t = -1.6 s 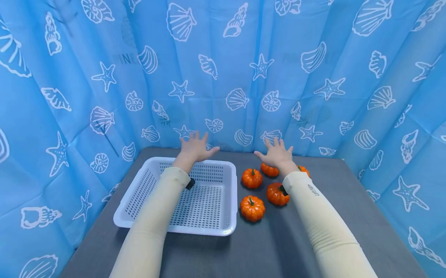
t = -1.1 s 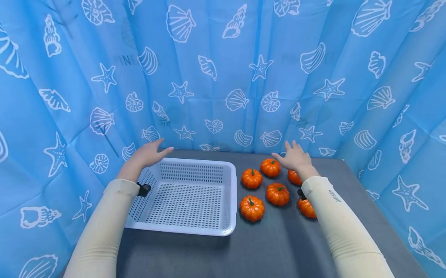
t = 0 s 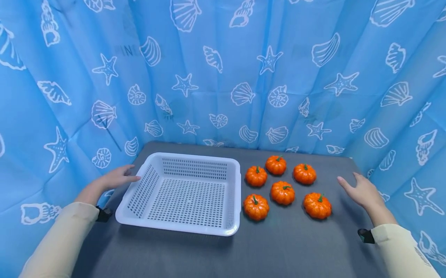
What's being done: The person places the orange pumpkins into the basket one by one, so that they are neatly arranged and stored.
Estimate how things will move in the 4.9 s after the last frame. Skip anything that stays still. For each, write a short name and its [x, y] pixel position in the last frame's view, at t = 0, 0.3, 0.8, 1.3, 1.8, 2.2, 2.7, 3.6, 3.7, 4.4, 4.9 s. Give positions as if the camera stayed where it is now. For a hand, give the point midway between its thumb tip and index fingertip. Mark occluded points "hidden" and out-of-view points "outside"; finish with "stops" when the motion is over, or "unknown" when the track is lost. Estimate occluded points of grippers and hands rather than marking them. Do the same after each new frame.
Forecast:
small orange pumpkin: [317, 205] [317, 205] [317, 205] [316, 205] [317, 205] [317, 205] [319, 202] [322, 197] [324, 195] [305, 173] [285, 164]
left hand: [142, 172] [149, 172] stops
right hand: [353, 176] [354, 185] [335, 201] [325, 205] stops

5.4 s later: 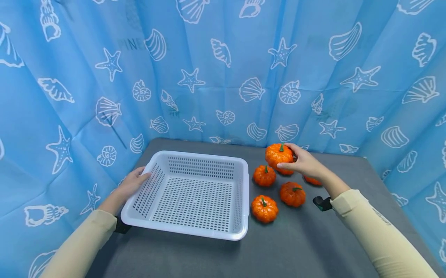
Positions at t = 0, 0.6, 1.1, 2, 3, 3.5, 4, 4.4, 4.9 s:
small orange pumpkin: [279, 156] [261, 152] [244, 150] [218, 148] [198, 153] [189, 158] [180, 164] [176, 168] [172, 172]
right hand: [285, 153] [266, 149] [247, 148] [222, 147] [201, 152] [192, 157] [183, 161] [179, 166] [175, 171]

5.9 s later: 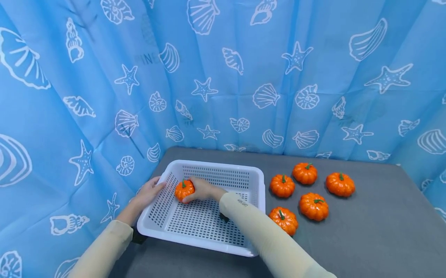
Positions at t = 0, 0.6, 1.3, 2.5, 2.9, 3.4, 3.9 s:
right hand: [188, 190] [187, 191] [188, 186] [208, 155] [235, 140] [269, 135] [315, 141]

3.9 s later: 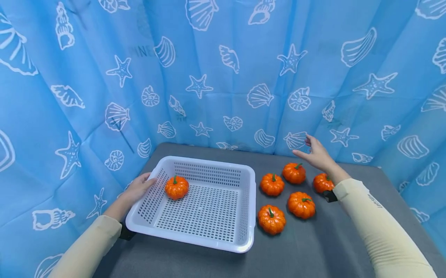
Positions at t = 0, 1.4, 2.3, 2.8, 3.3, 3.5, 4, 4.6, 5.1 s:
small orange pumpkin: [323, 183] [326, 183] [325, 182] [328, 179] [330, 168] [327, 164] [311, 155] [286, 145] [254, 138]
right hand: [305, 142] [334, 182] [330, 182] [334, 179] [335, 168] [332, 163] [315, 154] [290, 143] [258, 136]

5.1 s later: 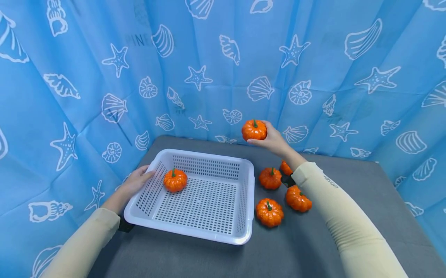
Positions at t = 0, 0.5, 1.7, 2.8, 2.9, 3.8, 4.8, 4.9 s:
small orange pumpkin: [254, 131] [225, 134] [191, 170] [194, 182] stops
right hand: [258, 130] [227, 133] [192, 170] [197, 184] [197, 184] [201, 187] [207, 174] [208, 170]

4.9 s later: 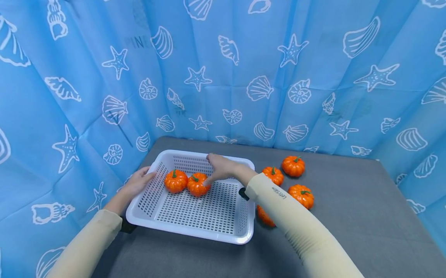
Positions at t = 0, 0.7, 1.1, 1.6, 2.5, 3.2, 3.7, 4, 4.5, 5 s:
small orange pumpkin: [293, 166] [293, 166] [293, 166] [293, 166] [293, 165] [295, 156] [277, 142] [262, 142] [250, 145] [236, 153]
right hand: [208, 171] [261, 141] [293, 146] [305, 162] [299, 166] [299, 156] [281, 143] [265, 143] [252, 147] [239, 153]

